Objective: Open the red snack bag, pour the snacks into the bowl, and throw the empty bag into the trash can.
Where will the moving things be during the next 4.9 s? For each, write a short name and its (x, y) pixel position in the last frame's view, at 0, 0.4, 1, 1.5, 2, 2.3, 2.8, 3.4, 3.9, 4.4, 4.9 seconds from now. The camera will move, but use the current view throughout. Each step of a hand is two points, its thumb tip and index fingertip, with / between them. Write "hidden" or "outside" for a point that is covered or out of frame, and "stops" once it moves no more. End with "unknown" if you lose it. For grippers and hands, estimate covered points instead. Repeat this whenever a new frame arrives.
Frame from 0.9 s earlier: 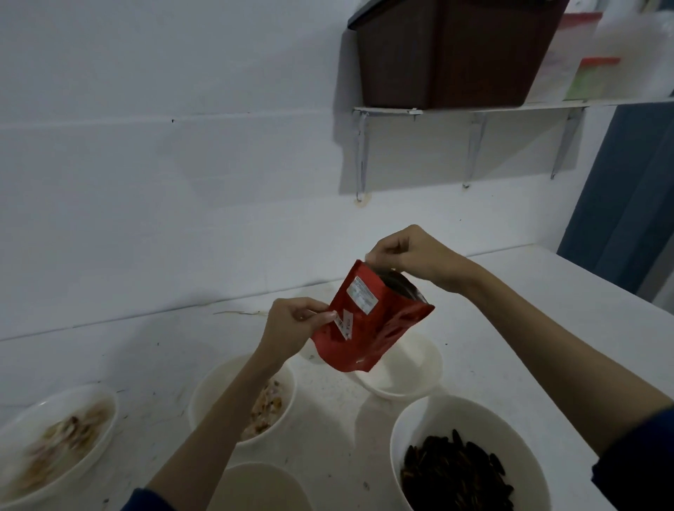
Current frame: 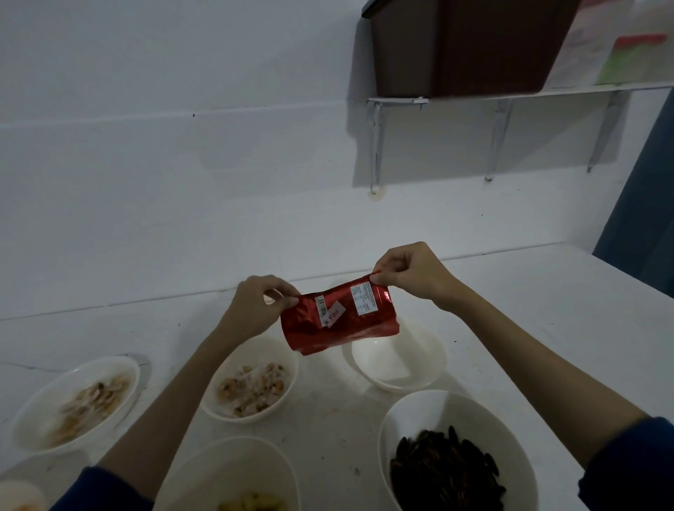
red foil snack bag: (339, 315) (353, 320) (362, 327) (360, 327) (365, 322) (366, 320) (367, 315) (364, 313) (386, 304) (406, 296) (396, 311)
left hand: (295, 299)/(298, 297) (318, 297)/(321, 297) (333, 290)/(338, 292) (337, 289)/(342, 292) (341, 289)/(346, 290) (341, 287)/(345, 287) (343, 280)/(348, 280) (346, 270)/(352, 273) (390, 266)/(394, 243) (385, 285)/(383, 263) (382, 284)/(382, 275)
right hand: (374, 278)/(376, 277) (398, 296)/(402, 298) (409, 307)/(411, 307) (409, 310)/(410, 310) (413, 297)/(413, 298) (414, 297)/(414, 297) (416, 294)/(416, 296) (415, 299)/(416, 301) (420, 309)/(428, 314) (422, 285)/(417, 274) (418, 280)/(414, 281)

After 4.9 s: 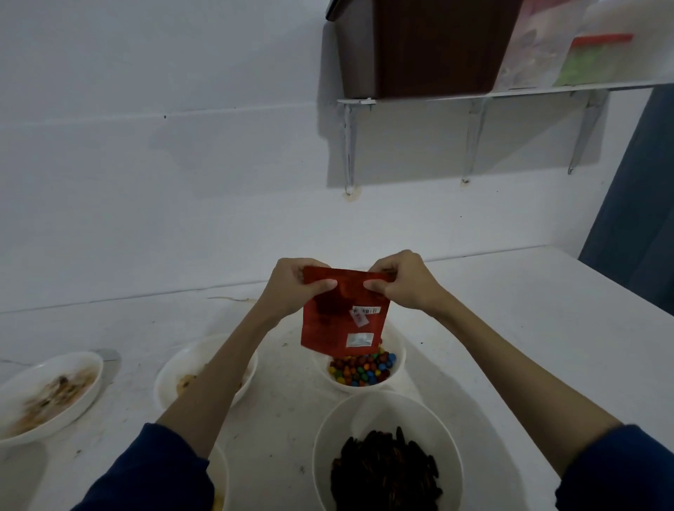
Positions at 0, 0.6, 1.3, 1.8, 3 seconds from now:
red foil snack bag: (345, 311) (403, 306) outside outside outside
left hand: (332, 283)/(332, 275) (348, 292)/(343, 279) outside outside outside
right hand: (368, 280)/(366, 281) (435, 271)/(422, 263) outside outside outside

